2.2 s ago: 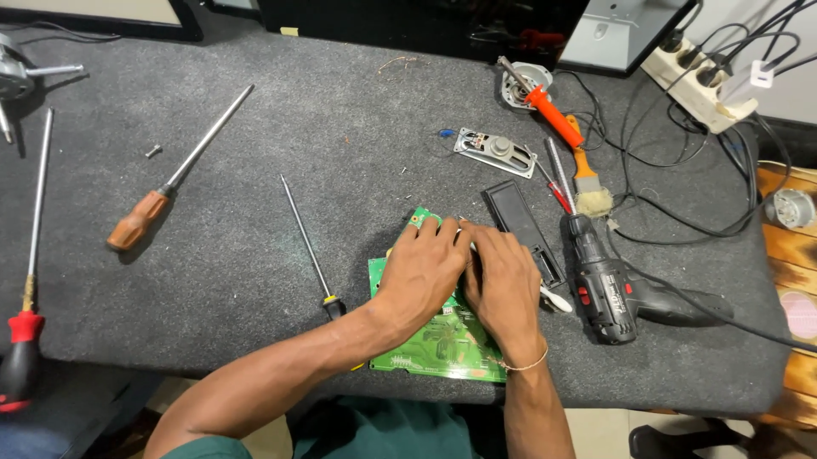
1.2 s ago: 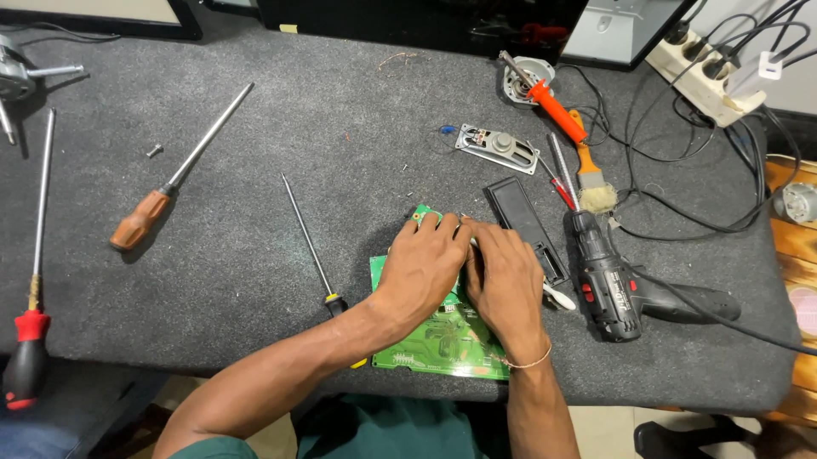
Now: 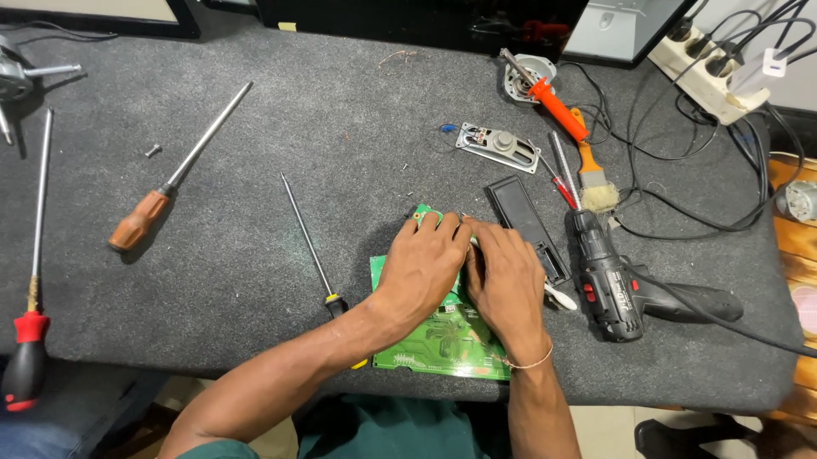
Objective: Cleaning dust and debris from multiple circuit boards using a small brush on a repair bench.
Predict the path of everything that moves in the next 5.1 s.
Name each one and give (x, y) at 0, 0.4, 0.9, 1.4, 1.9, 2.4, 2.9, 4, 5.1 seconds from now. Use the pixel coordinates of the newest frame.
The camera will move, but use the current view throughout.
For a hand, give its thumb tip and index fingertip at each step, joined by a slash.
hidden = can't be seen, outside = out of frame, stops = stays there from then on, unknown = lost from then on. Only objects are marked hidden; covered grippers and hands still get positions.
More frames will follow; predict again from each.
small green circuit board: (442, 240) (442, 240) (443, 240) (444, 241) (442, 242) (454, 263) (436, 248) stops
small gray metal blade: hidden hidden hidden hidden hidden hidden (419, 196) (398, 186) (410, 203)
left hand: (458, 242)/(463, 227) (463, 241)/(463, 224) (457, 245)/(462, 236) (457, 242)/(464, 231) (455, 240)/(462, 234) (451, 234)/(457, 227) (415, 207)/(414, 201) (403, 190)/(401, 192) (420, 213)/(415, 204)

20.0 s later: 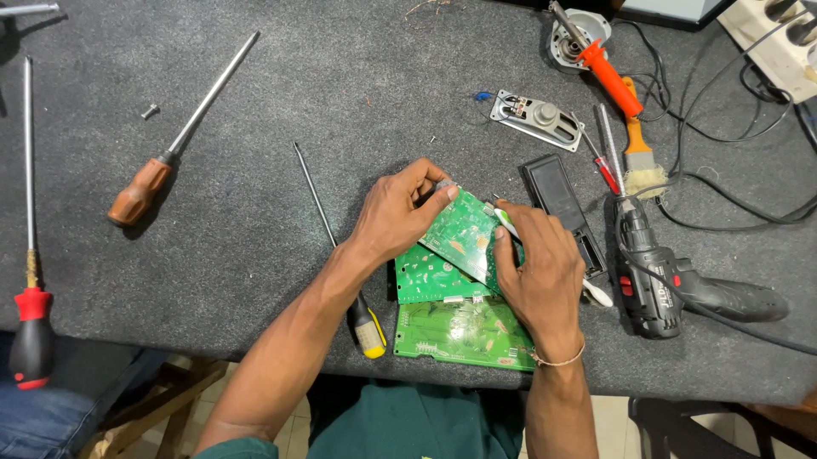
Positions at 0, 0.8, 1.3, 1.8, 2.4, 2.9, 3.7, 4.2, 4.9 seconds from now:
small gray metal blade: (443, 184) (439, 182) (449, 214) hidden hidden hidden hidden hidden hidden
left hand: (450, 194)/(446, 187) (445, 191)/(444, 184) (451, 228)/(460, 203) (436, 245)/(444, 247) (451, 248)/(449, 253) (453, 235)/(451, 246) (456, 236)/(457, 246) (454, 240)/(456, 250) (458, 236)/(459, 243)

